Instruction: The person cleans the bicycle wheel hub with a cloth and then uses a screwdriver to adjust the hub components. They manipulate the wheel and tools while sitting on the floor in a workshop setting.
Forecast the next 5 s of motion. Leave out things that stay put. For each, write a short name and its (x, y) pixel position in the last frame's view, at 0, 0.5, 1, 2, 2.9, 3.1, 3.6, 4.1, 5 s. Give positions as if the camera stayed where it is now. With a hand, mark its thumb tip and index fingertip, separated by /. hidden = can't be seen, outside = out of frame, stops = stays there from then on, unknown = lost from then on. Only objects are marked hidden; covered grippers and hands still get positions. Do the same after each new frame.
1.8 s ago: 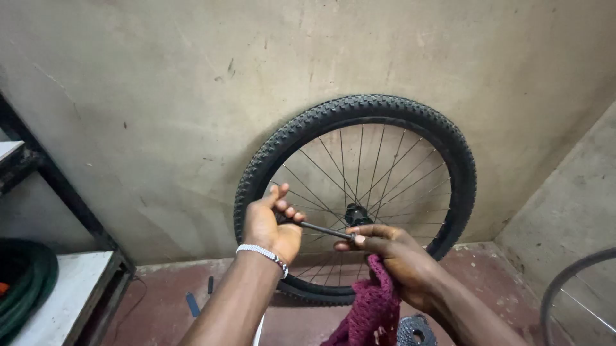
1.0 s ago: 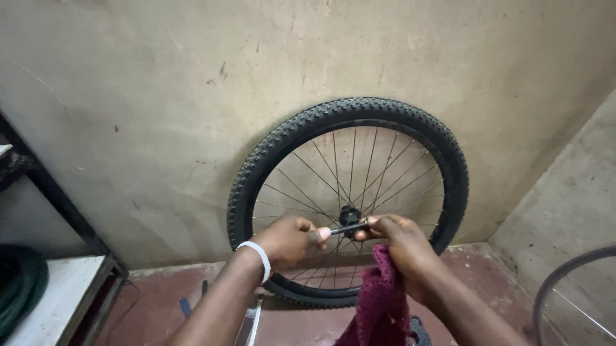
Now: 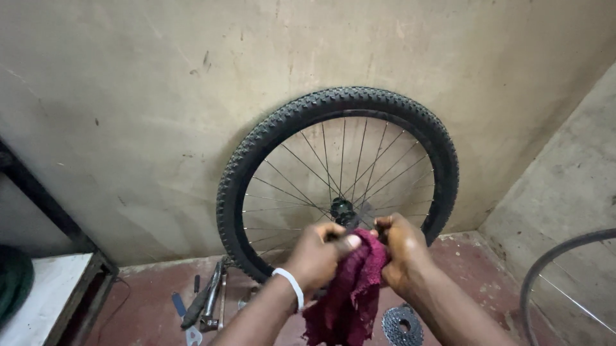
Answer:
dark metal hub axle: (339, 236) (321, 221) (320, 243) (333, 235) (313, 232) (318, 226) (320, 225) (325, 226) (317, 232)
magenta knitted cloth: (350, 288) (341, 283) (358, 275) (349, 291) (359, 276) (357, 251) (360, 289) (359, 273) (339, 288)
left hand: (352, 246)/(354, 239) (322, 230)/(320, 232) (312, 251)/(316, 242) (335, 241)/(331, 235) (292, 213)/(297, 226) (297, 208)/(304, 221) (307, 205)/(310, 222) (314, 215)/(315, 222) (293, 191)/(319, 192)
right hand: (386, 218)/(379, 221) (352, 234)/(341, 245) (357, 227)/(341, 228) (358, 241)/(352, 241) (346, 236)/(346, 249) (348, 221)/(351, 239) (354, 234)/(355, 237) (359, 237)/(355, 238) (328, 252)/(323, 253)

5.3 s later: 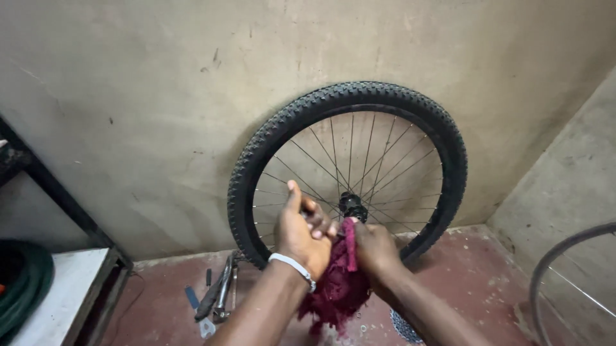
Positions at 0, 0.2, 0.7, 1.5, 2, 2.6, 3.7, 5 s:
dark metal hub axle: (329, 229) (338, 235) (335, 263) (341, 281) (332, 262) hidden (331, 246) (337, 224)
magenta knitted cloth: (339, 279) (344, 281) (355, 248) (365, 269) (351, 257) (354, 263) (346, 257) (341, 270)
left hand: (284, 185)/(305, 207) (286, 181)/(309, 208) (303, 185)/(333, 195) (339, 194)/(386, 233) (291, 181)/(342, 220) (331, 202)/(343, 215) (321, 203)/(340, 200) (316, 196)/(351, 198)
right hand: (355, 221)/(353, 249) (361, 220)/(352, 243) (354, 199)/(341, 218) (366, 215)/(360, 214) (356, 202)/(335, 221) (351, 218)/(351, 230) (344, 215)/(333, 217) (337, 226)/(329, 238)

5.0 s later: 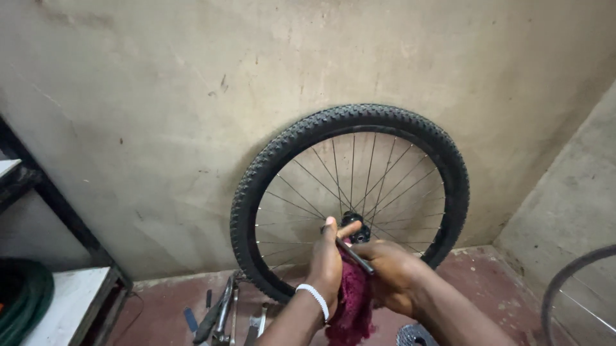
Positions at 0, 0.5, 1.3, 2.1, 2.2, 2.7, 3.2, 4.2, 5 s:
dark metal hub axle: (347, 250) (339, 237) (339, 237) (339, 245) (339, 246) (338, 247) (339, 248) (353, 281) (384, 339)
magenta knitted cloth: (352, 298) (333, 305) (334, 306) (334, 317) (334, 317) (337, 321) (338, 316) (340, 340) outside
left hand: (327, 222)/(361, 225) (312, 218)/(340, 233) (318, 218)/(341, 229) (318, 226)/(339, 238) (319, 226)/(340, 239) (312, 231)/(337, 243) (314, 234)/(340, 243) (338, 269)/(346, 282) outside
right hand: (348, 252)/(340, 265) (395, 231)/(380, 247) (382, 243)/(380, 236) (380, 260)/(379, 245) (381, 260)/(379, 245) (380, 258)/(381, 242) (387, 238)/(381, 267) (376, 276)/(367, 288) outside

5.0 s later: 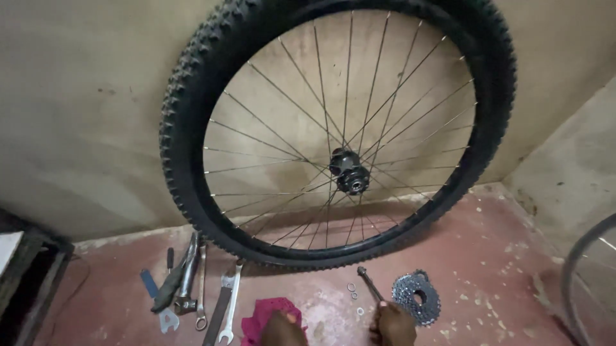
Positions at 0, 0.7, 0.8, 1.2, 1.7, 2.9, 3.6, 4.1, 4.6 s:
dark metal hub axle: (374, 292) (359, 290) stops
magenta knitted cloth: (269, 320) (298, 323) (306, 325) (281, 335) (279, 334) hidden hidden hidden hidden
black-handled screwdriver: (170, 262) (170, 262) (170, 262) (170, 262) (170, 262) (346, 238) hidden hidden hidden
left hand: (287, 325)/(291, 324) (308, 283)/(320, 304) (301, 286)/(307, 300) (199, 309)/(179, 316) (163, 306)/(137, 333) (328, 274)/(330, 264) (344, 183)/(342, 176) (348, 181)/(349, 165) (336, 179)/(345, 164)
right hand: (385, 304)/(376, 311) (345, 294)/(343, 307) (331, 299)/(335, 312) (278, 298)/(276, 295) (269, 317)/(264, 319) (345, 221)/(326, 231) (363, 194)/(345, 215) (359, 193)/(337, 200) (358, 193)/(336, 196)

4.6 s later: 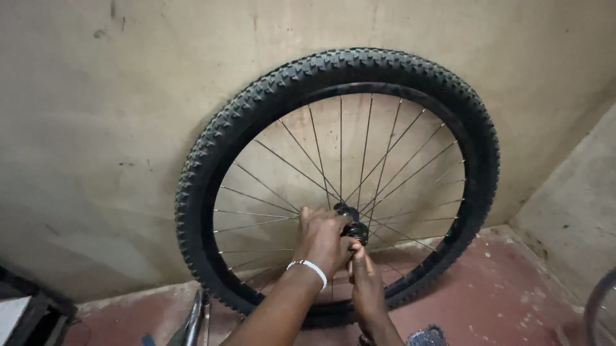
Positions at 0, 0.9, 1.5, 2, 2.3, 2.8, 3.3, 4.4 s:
left hand: (342, 240)/(349, 225) (331, 250)/(329, 258) (335, 255)/(362, 249) (336, 252)/(344, 251) (328, 254)/(346, 249) (338, 249)/(359, 240) (346, 249)/(359, 242) (347, 250)/(357, 244)
right hand: (363, 251)/(342, 253) (369, 248)/(352, 268) (367, 247)/(361, 253) (369, 249)/(366, 248) (372, 250)/(370, 249) (368, 247)/(369, 248) (368, 247)/(380, 247) (372, 250)/(371, 250)

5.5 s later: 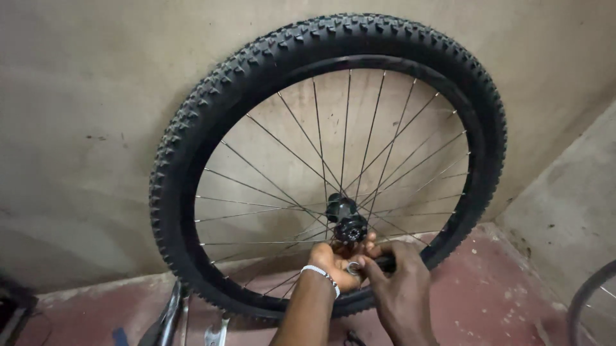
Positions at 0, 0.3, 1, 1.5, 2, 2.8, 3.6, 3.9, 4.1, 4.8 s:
black-handled screwdriver: (381, 262) (397, 255) (411, 257) (401, 259) (404, 253) (404, 241) (410, 243) (407, 243) (403, 244) (402, 245)
right hand: (363, 264)/(374, 258) (381, 252)/(389, 254) (403, 255)/(406, 251) (392, 258)/(398, 254) (395, 256)/(398, 246) (398, 246)/(402, 230) (402, 249)/(408, 231) (400, 247)/(405, 231) (391, 249)/(395, 233) (395, 250)/(395, 232)

